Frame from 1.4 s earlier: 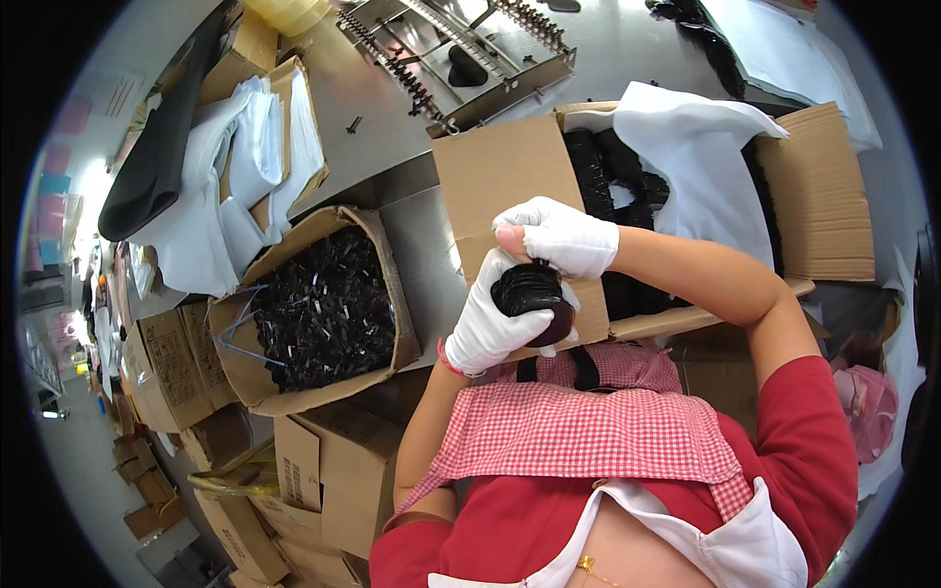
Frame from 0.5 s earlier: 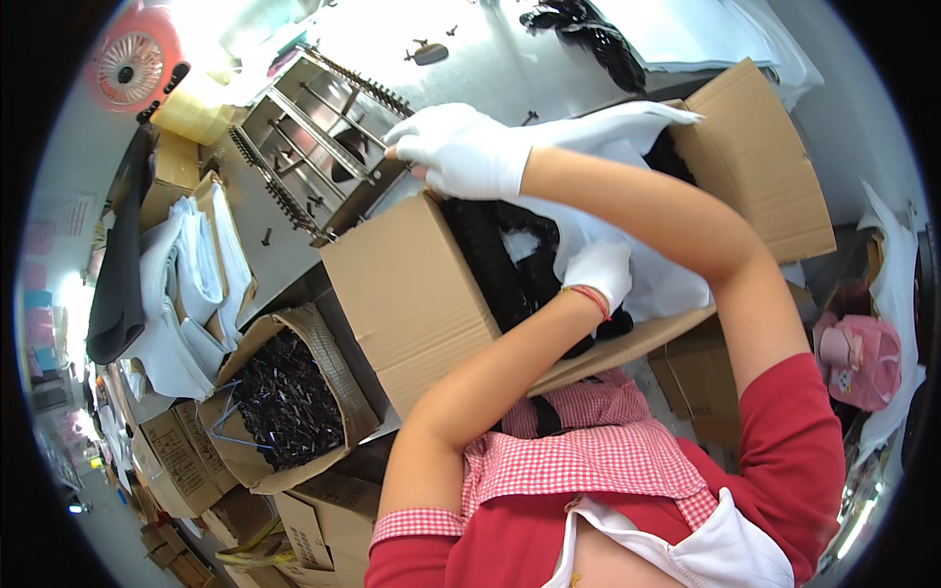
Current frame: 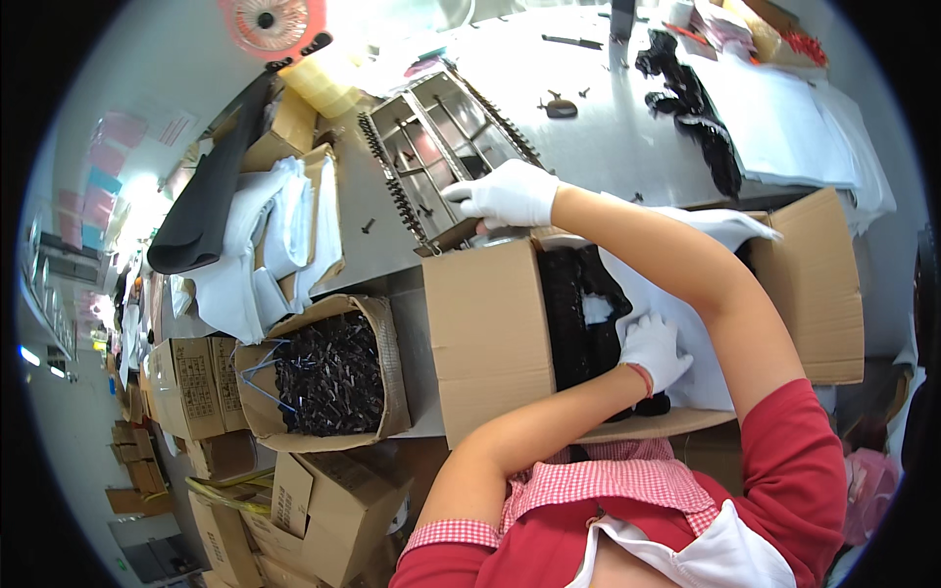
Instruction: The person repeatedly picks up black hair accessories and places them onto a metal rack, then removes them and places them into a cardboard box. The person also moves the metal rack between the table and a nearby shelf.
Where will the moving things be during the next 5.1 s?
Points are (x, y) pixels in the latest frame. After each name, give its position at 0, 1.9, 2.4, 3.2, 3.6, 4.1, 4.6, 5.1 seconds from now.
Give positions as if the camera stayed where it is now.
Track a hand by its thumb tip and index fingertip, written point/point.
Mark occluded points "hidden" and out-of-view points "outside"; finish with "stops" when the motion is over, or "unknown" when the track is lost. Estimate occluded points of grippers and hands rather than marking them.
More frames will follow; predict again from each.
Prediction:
metal slotted rack: (445, 159) (329, 369) (433, 319) outside outside outside hidden hidden
stack of dark lenses: (651, 401) (651, 377) stops
left hand: (683, 355)/(667, 331) (296, 408)/(281, 350) (355, 366)/(348, 264) (632, 517)/(699, 547) (607, 439)/(659, 438) (603, 437)/(650, 431) (549, 235)/(556, 201) (479, 172)/(474, 149)
right hand: (483, 227)/(474, 210) (770, 106)/(761, 102) (885, 253)/(873, 254) (652, 579)/(705, 571) outside outside outside outside

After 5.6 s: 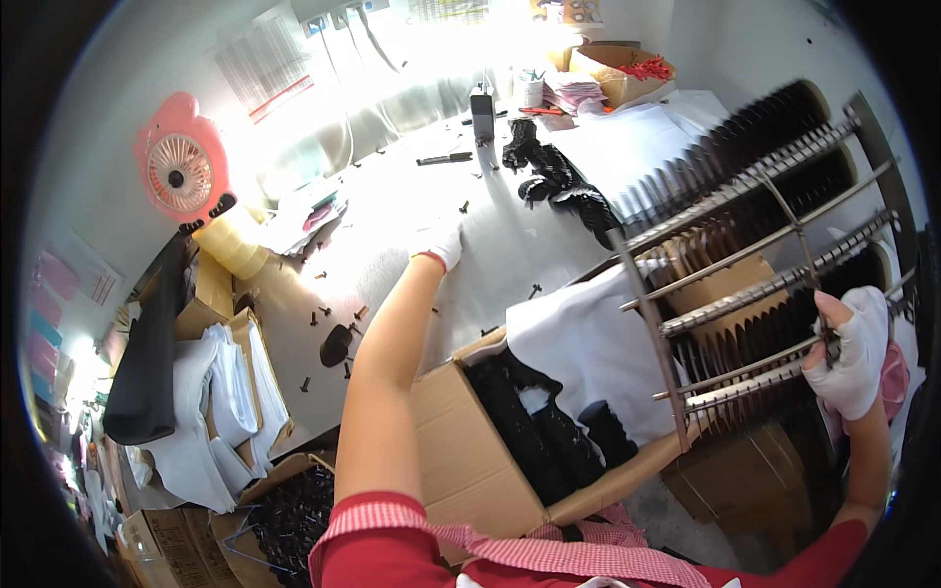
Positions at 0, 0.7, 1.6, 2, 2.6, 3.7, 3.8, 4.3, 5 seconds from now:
metal slotted lens rack: (757, 265) (459, 197) (430, 241) (439, 243) (434, 246) (420, 257) stops
stack of dark lenses: hidden hidden hidden hidden (510, 240) (513, 313) (521, 319) (502, 305) (512, 308)
left hand: (448, 233)/(450, 224) (361, 70)/(382, 76) (481, 358)/(482, 358) (502, 322)/(486, 297) (499, 333)/(485, 301) (489, 286)/(481, 277) (495, 290)/(488, 284) (509, 308)/(501, 295) (484, 287)/(481, 277)
right hand: (820, 335)/(822, 293) (519, 214)/(499, 182) (514, 278)/(502, 273) (527, 257)/(522, 222) (517, 263)/(490, 226) (519, 306)/(500, 281) (524, 304)/(510, 270) (492, 224)/(472, 191) (513, 301)/(482, 273)

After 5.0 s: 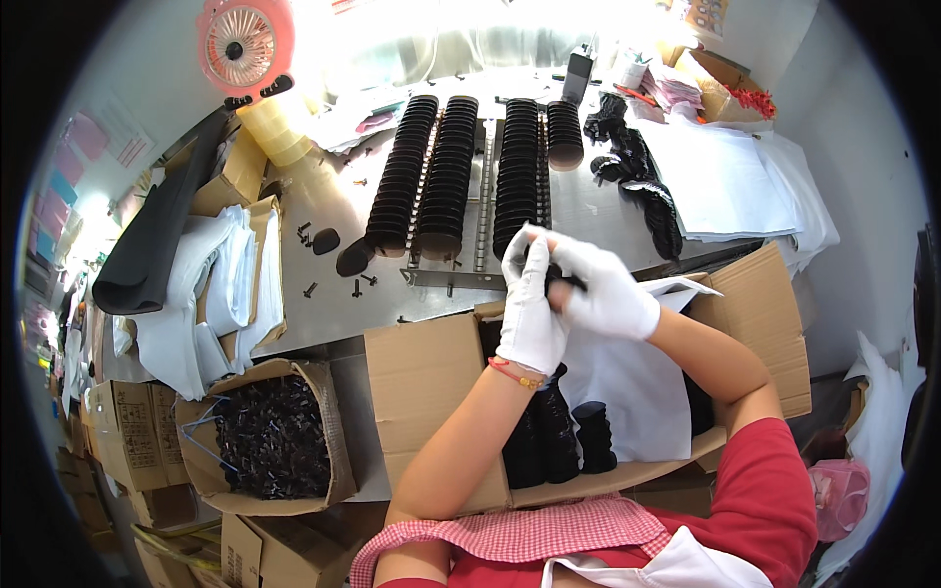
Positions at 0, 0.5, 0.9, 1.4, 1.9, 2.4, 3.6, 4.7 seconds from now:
white liner sheet: (635, 379) (635, 379) (635, 379) (635, 379) (635, 379) (635, 379) (627, 348) (586, 363)
stack of dark lenses: (556, 279) (537, 284) (542, 280) (534, 269) (556, 258) (530, 288) (742, 330) hidden
left hand: (535, 247)/(534, 235) (542, 290)/(537, 273) (552, 292)/(542, 271) (547, 280)/(541, 268) (530, 226)/(507, 215) (542, 291)/(532, 273) (671, 356)/(694, 325) (410, 307)/(388, 293)
right hand: (560, 273)/(539, 232) (555, 156)/(555, 121) (536, 154)/(530, 127) (553, 134)/(538, 119) (559, 229)/(543, 206) (533, 117)/(530, 99) (751, 334)/(736, 312) (592, 363)/(593, 349)

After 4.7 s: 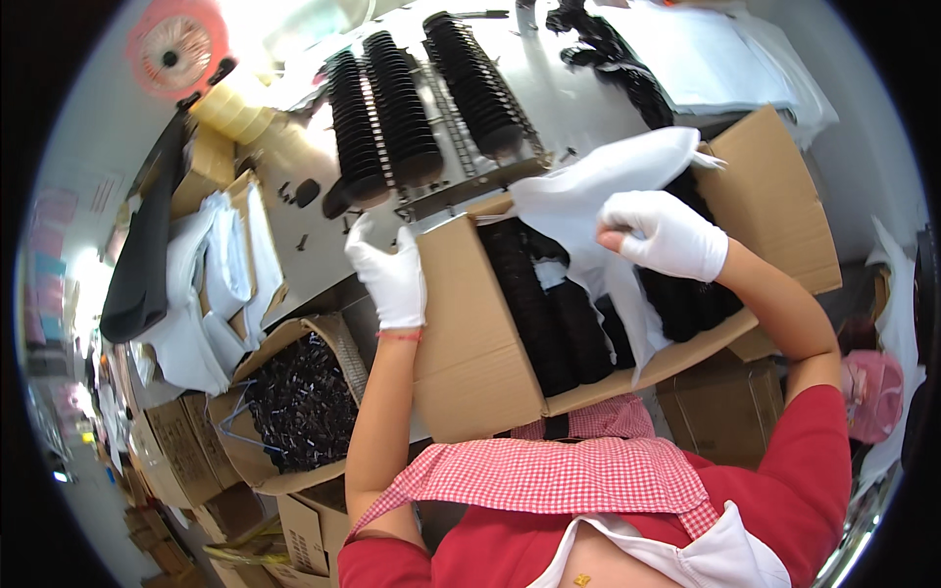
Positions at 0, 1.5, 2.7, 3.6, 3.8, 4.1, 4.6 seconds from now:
stack of dark lenses: hidden (432, 101) (498, 175) (456, 148) (443, 163) (498, 182) (504, 188)
left hand: (402, 230)/(375, 221) (489, 183)/(477, 171) (501, 174)/(490, 172) (463, 144)/(441, 131) (397, 142)/(399, 139) (508, 175)/(491, 170) (509, 184)/(495, 184)
right hand: (603, 246)/(600, 231) (423, 109)/(434, 73) (412, 73)/(419, 43) (403, 68)/(383, 54) (413, 155)/(402, 136) (387, 57)/(392, 36) (382, 70)/(386, 68)

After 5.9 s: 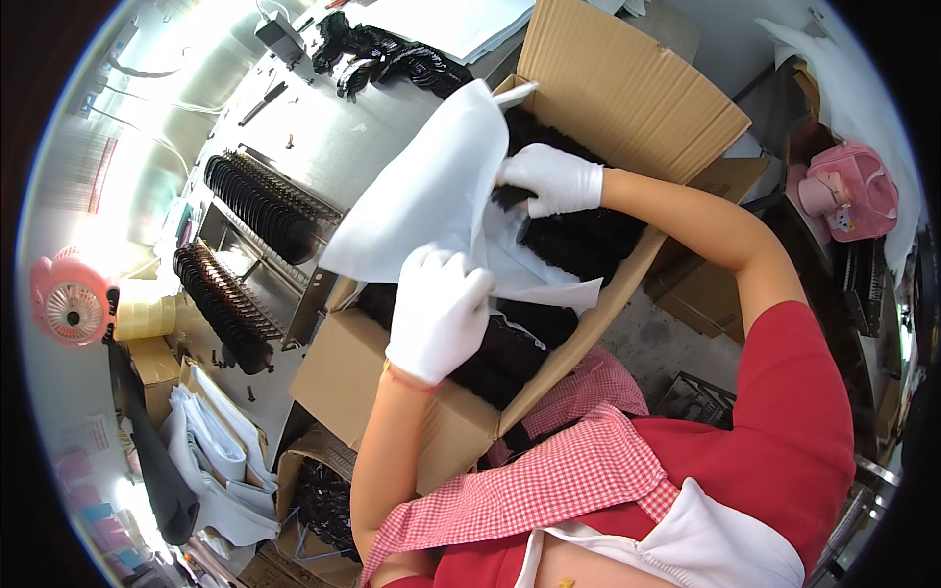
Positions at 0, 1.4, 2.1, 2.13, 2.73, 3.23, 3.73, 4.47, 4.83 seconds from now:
white liner sheet: (441, 206) (470, 197) stops
stack of dark lenses: hidden (242, 342) (284, 314) (289, 306) (294, 288) (291, 287) (306, 295) (299, 312) (310, 307)
left hand: (478, 293)/(486, 286) (276, 326)/(260, 316) (241, 306)/(206, 298) (238, 308)/(206, 298) (232, 308)/(222, 306) (237, 304)/(215, 296) (222, 280)/(216, 285) (196, 288)/(165, 282) (211, 269)/(204, 266)
right hand: (523, 205)/(495, 183) (316, 312)/(316, 302) (297, 319)/(263, 302) (298, 322)/(266, 306) (301, 304)/(261, 287) (294, 314)/(261, 290) (310, 311)/(286, 297) (313, 322)/(282, 307) (323, 321)/(290, 307)

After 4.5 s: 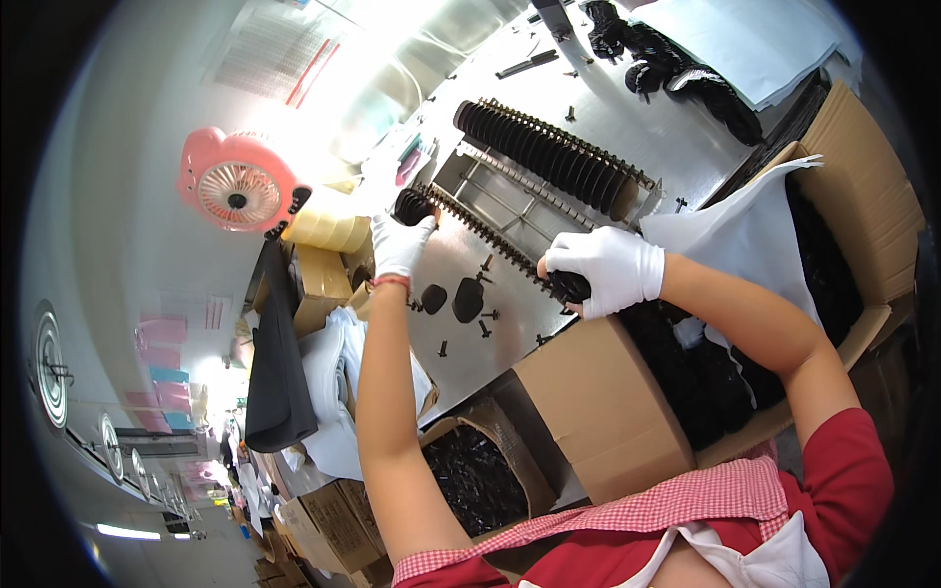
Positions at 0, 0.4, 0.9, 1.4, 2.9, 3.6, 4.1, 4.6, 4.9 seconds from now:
stack of dark lenses: (568, 285) (586, 286) (540, 289) (705, 381) hidden hidden hidden hidden hidden
stack of dark lenses: hidden hidden hidden hidden (595, 171) (554, 206) (598, 238) (598, 213) (589, 203)
left hand: (427, 213)/(388, 193) (445, 200)/(435, 194) (516, 273)/(513, 255) (728, 388)/(713, 339) (620, 185)/(567, 175) (573, 216)/(561, 215) (581, 170)/(522, 143) (547, 167)/(530, 160) (569, 192)/(574, 204)
right hand: (577, 301)/(553, 274) (593, 305)/(566, 278) (556, 329)/(540, 258) (716, 418)/(724, 320) (580, 288)/(583, 280) (581, 282)/(582, 199) (605, 256)/(581, 231) (591, 242)/(577, 194) (574, 234)/(566, 180)

